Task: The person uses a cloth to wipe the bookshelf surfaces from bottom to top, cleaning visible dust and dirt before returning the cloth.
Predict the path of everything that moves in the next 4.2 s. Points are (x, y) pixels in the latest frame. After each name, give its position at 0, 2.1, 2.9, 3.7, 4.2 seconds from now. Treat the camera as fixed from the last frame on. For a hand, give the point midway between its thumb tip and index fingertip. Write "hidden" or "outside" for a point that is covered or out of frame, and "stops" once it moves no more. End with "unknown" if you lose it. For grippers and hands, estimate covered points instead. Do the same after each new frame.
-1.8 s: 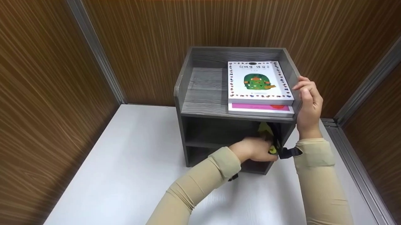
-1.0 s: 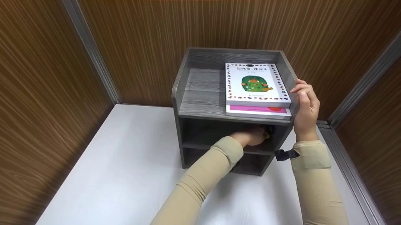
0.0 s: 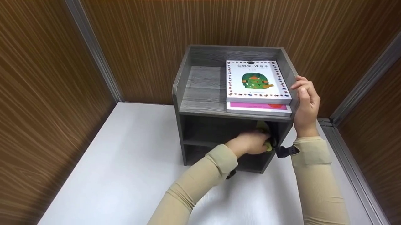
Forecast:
left hand: (270, 143) (271, 122) (272, 143) (272, 126) (274, 120)

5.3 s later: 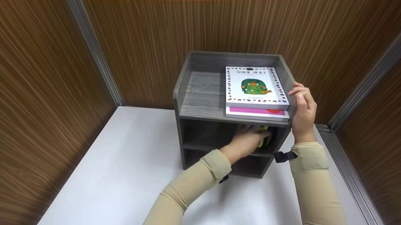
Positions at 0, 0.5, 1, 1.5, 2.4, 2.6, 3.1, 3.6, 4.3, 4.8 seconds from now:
yellow-green cloth: (263, 137) (224, 132) (218, 137) (218, 137) (196, 136) (185, 135) (186, 134) (183, 134) (184, 134) (187, 132)
left hand: (269, 133) (242, 138) unknown
right hand: (299, 97) (298, 97) (298, 97) (227, 131) (204, 121) (199, 121) (194, 112) (199, 120) (193, 123) (197, 112)

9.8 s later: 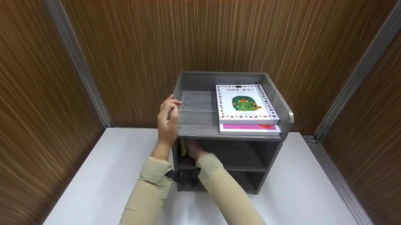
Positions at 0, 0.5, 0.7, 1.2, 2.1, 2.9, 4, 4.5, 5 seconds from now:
right hand: (185, 128) (187, 128) (187, 128) (184, 124) (188, 136) (186, 129) (187, 128) (186, 128) (188, 135)

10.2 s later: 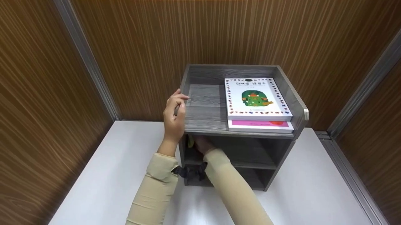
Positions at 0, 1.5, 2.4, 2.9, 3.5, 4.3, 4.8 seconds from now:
yellow-green cloth: hidden (189, 144) (187, 150) (191, 153) (194, 153) (187, 149) (189, 153)

